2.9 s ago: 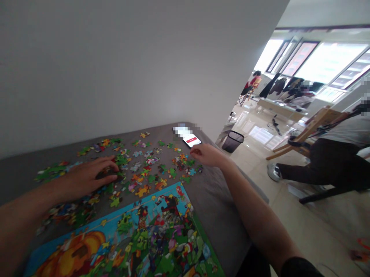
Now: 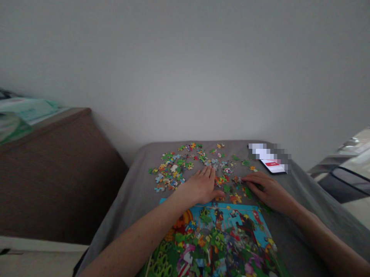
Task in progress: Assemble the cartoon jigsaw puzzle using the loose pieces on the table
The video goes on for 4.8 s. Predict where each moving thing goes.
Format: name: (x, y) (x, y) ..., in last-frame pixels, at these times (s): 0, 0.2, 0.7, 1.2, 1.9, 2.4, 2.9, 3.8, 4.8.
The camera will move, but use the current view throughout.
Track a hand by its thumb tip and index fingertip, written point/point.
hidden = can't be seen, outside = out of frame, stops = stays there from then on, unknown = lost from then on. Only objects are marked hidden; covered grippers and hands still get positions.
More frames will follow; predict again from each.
left hand: (226, 192)/(215, 169) (216, 178)/(212, 163) (167, 164)/(157, 148) (174, 162)/(163, 147) (166, 151)/(162, 147) (166, 151)/(163, 148) (170, 161)/(165, 148) (175, 153)/(168, 147) (193, 187)/(195, 158)

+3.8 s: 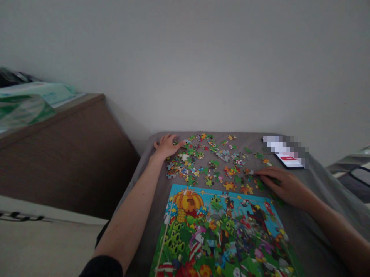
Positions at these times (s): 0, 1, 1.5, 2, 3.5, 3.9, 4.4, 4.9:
left hand: (185, 142)/(177, 136) (203, 175)/(205, 148) (190, 186)/(201, 178) (192, 180)/(196, 179) (207, 210)/(202, 213) (190, 170)/(190, 158) (199, 181)/(202, 172) (199, 180)/(202, 169)

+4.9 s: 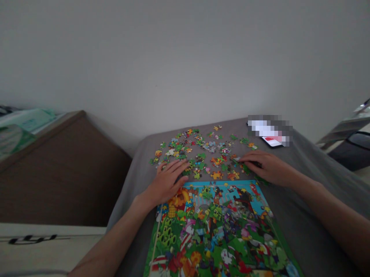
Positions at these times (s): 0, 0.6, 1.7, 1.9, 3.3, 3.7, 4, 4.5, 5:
orange-yellow jigsaw piece: (158, 153) (158, 153) (158, 153) (158, 153) (158, 154) (167, 162) (179, 190) (180, 198) (186, 196)
left hand: (186, 177)/(190, 165) (186, 171)/(187, 161) (183, 161)/(184, 151) (179, 163)/(179, 155) (160, 153)/(161, 148) (168, 166)/(168, 159) (180, 193)/(180, 188) (182, 214)/(188, 192) (183, 163)/(183, 167)

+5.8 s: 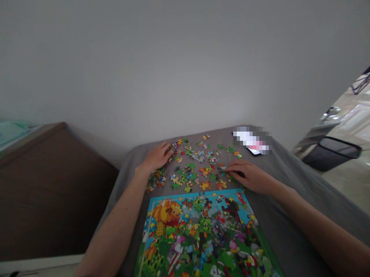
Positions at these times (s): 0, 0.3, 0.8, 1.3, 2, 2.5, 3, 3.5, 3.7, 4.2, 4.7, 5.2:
left hand: (173, 151)/(171, 144) (183, 153)/(183, 147) (183, 158)/(183, 149) (197, 169)/(200, 164) (207, 172)/(207, 163) (213, 176)/(215, 166) (181, 161)/(186, 155) (187, 165)/(193, 158) (201, 174)/(204, 155) (198, 161)/(197, 150) (184, 154)/(183, 147) (184, 166)/(183, 151)

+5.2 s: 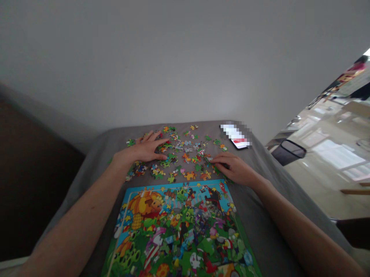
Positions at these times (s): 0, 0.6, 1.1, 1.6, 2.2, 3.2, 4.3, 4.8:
left hand: (168, 156)/(168, 140) (169, 152)/(168, 140) (168, 149)/(168, 139) (168, 150)/(168, 139) (168, 124)/(171, 112) (162, 188)/(162, 181) (191, 253)/(199, 216) (192, 266)/(192, 223)
right hand: (216, 163)/(209, 164) (220, 158)/(212, 157) (230, 150)/(222, 149) (236, 145)/(229, 144) (240, 143)/(233, 140) (205, 178)/(199, 177) (203, 189)/(193, 181) (199, 195)/(191, 177)

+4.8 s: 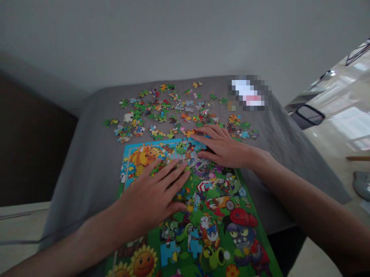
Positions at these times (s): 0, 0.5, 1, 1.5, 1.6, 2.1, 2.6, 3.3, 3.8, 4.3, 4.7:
left hand: (189, 209)/(191, 177) (191, 213)/(197, 178) (177, 183)/(182, 160) (140, 145)/(149, 132) (135, 145)/(151, 140) (140, 151)/(152, 148) (124, 165)/(136, 157) (139, 177)/(139, 159) (142, 168)/(139, 156) (128, 174)/(133, 157) (131, 269)/(143, 245)
right hand: (198, 154)/(190, 138) (200, 153)/(190, 138) (198, 163)/(186, 150) (195, 159)/(181, 149) (192, 163)/(179, 155) (195, 159)/(182, 155) (195, 157)/(183, 156) (223, 123)/(210, 117) (225, 153)/(226, 156) (239, 155)/(241, 152) outside/(255, 262)

